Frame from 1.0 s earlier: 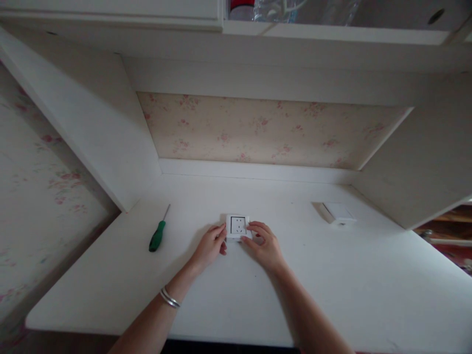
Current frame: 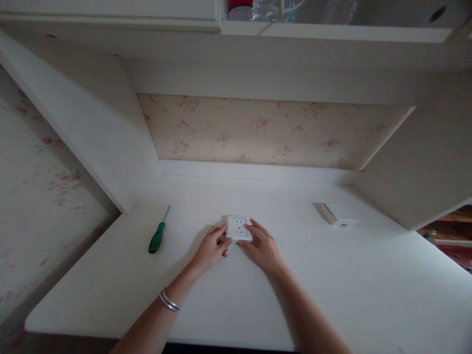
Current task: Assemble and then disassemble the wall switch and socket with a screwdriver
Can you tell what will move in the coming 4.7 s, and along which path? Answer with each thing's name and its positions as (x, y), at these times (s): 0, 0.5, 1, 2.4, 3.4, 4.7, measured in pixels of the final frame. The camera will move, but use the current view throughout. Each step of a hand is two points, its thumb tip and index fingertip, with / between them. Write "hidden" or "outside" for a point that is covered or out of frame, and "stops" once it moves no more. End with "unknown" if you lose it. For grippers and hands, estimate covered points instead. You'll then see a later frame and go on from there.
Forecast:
white square cover frame: (239, 228) (239, 229) (239, 231) (240, 238) stops
white wall socket box: (239, 229) (239, 230) (240, 232) (240, 239) stops
left hand: (231, 240)/(230, 223) (232, 239)/(230, 223) (234, 243)/(229, 221) (236, 256)/(232, 224) (235, 256)/(232, 225) (236, 252)/(234, 227)
right hand: (244, 242)/(245, 226) (243, 242)/(245, 226) (244, 247)/(245, 232) (248, 254)/(245, 228) (247, 255)/(245, 225) (247, 243)/(244, 227)

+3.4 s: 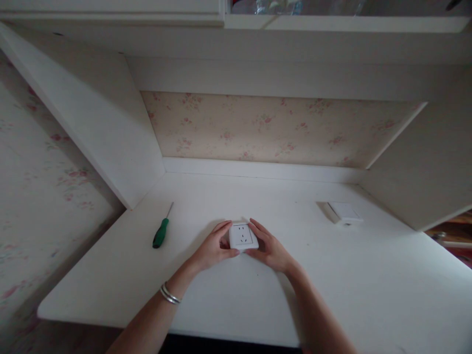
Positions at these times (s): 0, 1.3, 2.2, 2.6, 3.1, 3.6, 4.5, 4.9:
white square cover frame: (243, 236) (242, 234) (245, 241) (245, 241) (246, 244) stops
white wall socket box: (243, 237) (242, 236) (245, 243) stops
left hand: (237, 253)/(234, 222) (238, 249)/(236, 224) (241, 257)/(240, 228) (240, 259)/(239, 229) (240, 264)/(241, 230) (241, 264)/(241, 231) (240, 266)/(240, 230) (240, 267)/(237, 227)
right hand: (249, 252)/(247, 223) (249, 240)/(246, 224) (254, 226)/(249, 229) (254, 227)/(249, 229) (254, 227)/(249, 233) (253, 227)/(248, 233) (254, 225)/(251, 232) (262, 228)/(256, 231)

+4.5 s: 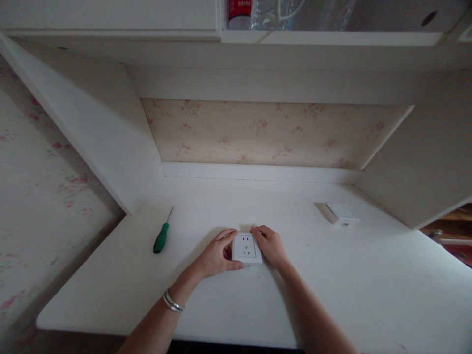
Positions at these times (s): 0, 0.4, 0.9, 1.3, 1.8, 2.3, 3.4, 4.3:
right hand: (254, 228)/(251, 234) (261, 229)/(256, 233) (256, 246)/(249, 234) (257, 242)/(251, 233) (257, 240)/(249, 233) (256, 245)/(250, 231) (254, 245)/(248, 232) (241, 259)/(250, 236)

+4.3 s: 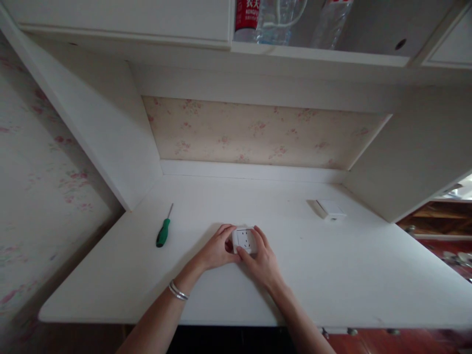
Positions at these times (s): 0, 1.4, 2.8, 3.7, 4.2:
left hand: (239, 259)/(241, 230) (245, 261)/(243, 230) (236, 233)/(235, 227) (242, 262)/(240, 228) (236, 235)/(235, 226)
right hand: (242, 250)/(250, 229) (256, 238)/(253, 228) (258, 232)/(254, 231) (255, 236)/(252, 229) (259, 233)/(256, 229)

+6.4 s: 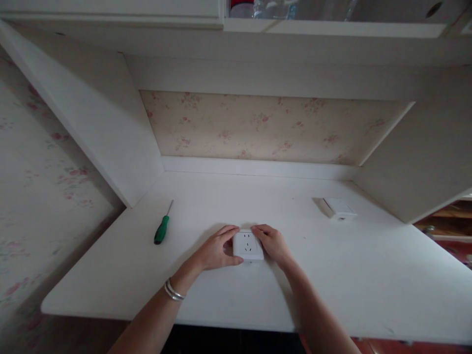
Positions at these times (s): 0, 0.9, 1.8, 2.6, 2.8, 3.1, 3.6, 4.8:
white square cover frame: (248, 245) (249, 247) (249, 247) (249, 249) (249, 248) (249, 249) (247, 249) (357, 228)
white wall socket box: (248, 246) (248, 249) (248, 249) (249, 250) (248, 250) (249, 250) (247, 250) (356, 230)
left hand: (241, 263)/(242, 231) (240, 267)/(244, 232) (237, 231)/(240, 231) (241, 234)/(243, 234) (240, 234)/(243, 236) (240, 234)/(242, 236) (239, 232)/(240, 241) (239, 236)/(241, 234)
right hand: (255, 228)/(251, 230) (256, 230)/(252, 236) (258, 230)/(253, 236) (253, 231)/(250, 234) (253, 231)/(250, 234) (252, 231)/(249, 234) (236, 264)/(249, 238) (346, 240)/(357, 220)

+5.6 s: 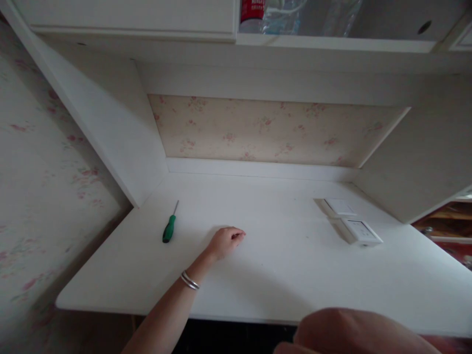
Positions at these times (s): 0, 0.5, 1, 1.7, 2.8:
left hand: (244, 235)/(246, 238) (243, 235)/(246, 236) (243, 238)/(246, 236) (245, 232)/(238, 247) (245, 233)/(236, 246)

